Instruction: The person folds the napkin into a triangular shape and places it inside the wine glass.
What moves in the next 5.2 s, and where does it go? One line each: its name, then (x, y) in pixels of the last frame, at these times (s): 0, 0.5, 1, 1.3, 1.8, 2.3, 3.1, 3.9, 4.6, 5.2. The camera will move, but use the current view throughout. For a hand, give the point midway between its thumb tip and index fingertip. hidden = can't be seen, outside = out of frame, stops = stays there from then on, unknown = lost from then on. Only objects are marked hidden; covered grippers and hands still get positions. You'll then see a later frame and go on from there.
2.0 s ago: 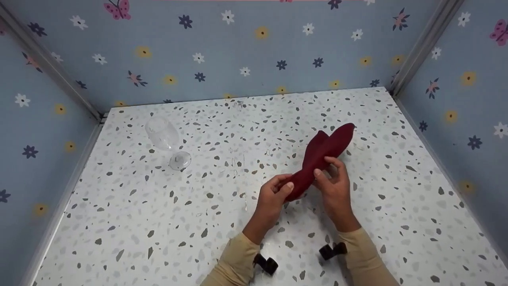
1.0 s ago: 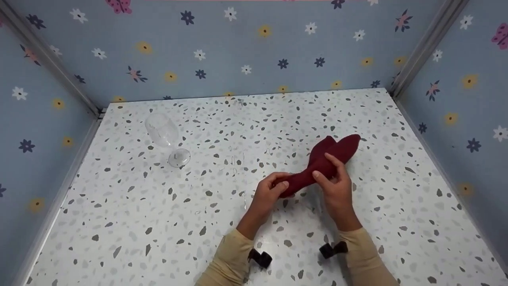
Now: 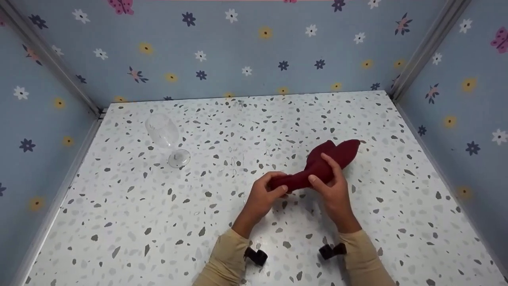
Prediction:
dark red cloth napkin: (322, 165) (322, 167) (323, 165) (323, 165) (324, 165) (325, 164) (333, 162) (330, 164) stops
left hand: (282, 177) (281, 179) (282, 178) (280, 178) (280, 178) (279, 178) (264, 172) (246, 171) (227, 170) (212, 167)
right hand: (311, 160) (310, 164) (309, 165) (307, 166) (309, 166) (309, 166) (309, 167) (307, 169) stops

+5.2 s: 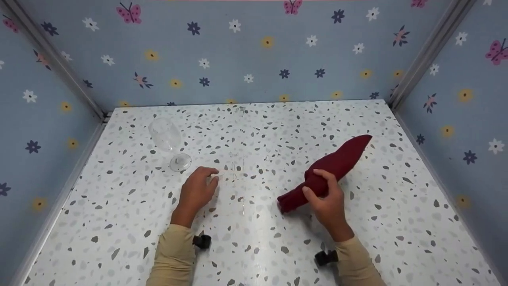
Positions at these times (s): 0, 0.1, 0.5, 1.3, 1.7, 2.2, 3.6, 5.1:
left hand: (213, 171) (210, 170) (193, 165) (181, 160) (176, 158) (166, 151) (165, 141) (164, 137)

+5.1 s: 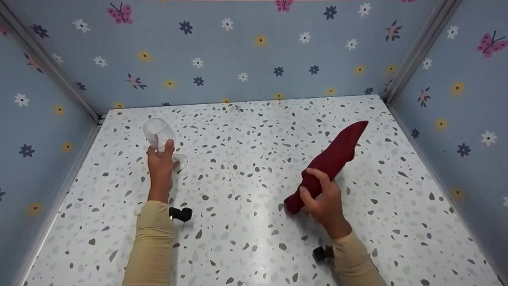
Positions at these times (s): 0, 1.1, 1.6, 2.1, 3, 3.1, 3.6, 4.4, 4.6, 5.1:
clear wine glass: (164, 142) (169, 142) (173, 143) (178, 144) (181, 144) (184, 143) (191, 145) (200, 145) (203, 145) (209, 146)
left hand: (159, 137) (160, 133) (165, 134) (169, 135) (174, 136) (175, 135) (183, 136) (191, 137) (194, 137) (201, 137)

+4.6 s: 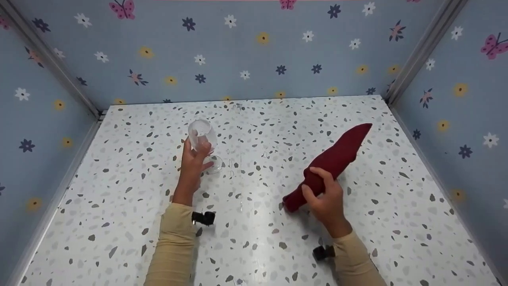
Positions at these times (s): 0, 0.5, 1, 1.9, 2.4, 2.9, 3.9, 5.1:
dark red cloth napkin: (328, 165) (327, 166) (327, 166) (326, 166) (328, 165) (328, 165) (330, 166) (336, 158)
clear wine glass: (204, 143) (211, 143) (217, 144) (232, 147) (240, 149) (246, 150) (255, 153) (262, 155)
left hand: (195, 134) (203, 135) (209, 136) (225, 139) (233, 141) (238, 143) (247, 146) (255, 147)
right hand: (302, 173) (302, 174) (301, 174) (301, 174) (302, 174) (302, 174) (304, 172) (310, 163)

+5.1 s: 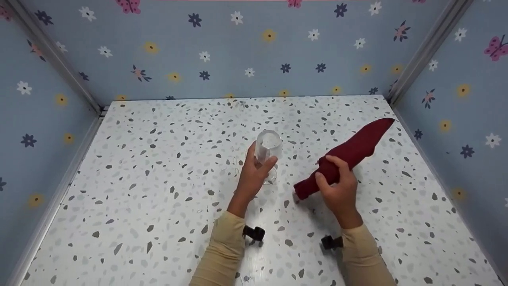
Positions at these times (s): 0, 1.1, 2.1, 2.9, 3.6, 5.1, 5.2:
dark red cloth napkin: (344, 156) (339, 139) (341, 113) (339, 101) (348, 93) (336, 87) (335, 88)
right hand: (317, 161) (309, 147) (306, 134) (301, 123) (306, 111) (294, 101) (293, 101)

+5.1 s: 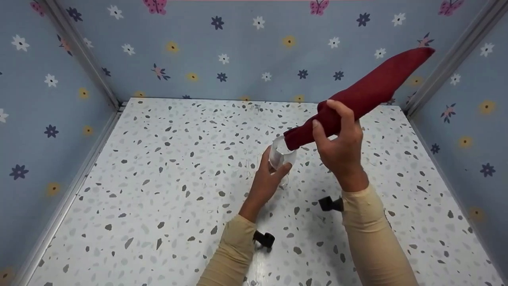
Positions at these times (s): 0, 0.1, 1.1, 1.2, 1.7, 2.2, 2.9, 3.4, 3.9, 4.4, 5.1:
dark red cloth napkin: (359, 98) (358, 98) (342, 99) (340, 99) (335, 99) (330, 98) (321, 104) (316, 107) (312, 109) stops
right hand: (314, 108) (314, 109) (300, 113) (298, 114) (292, 116) (288, 117) (283, 122) (280, 126) stops

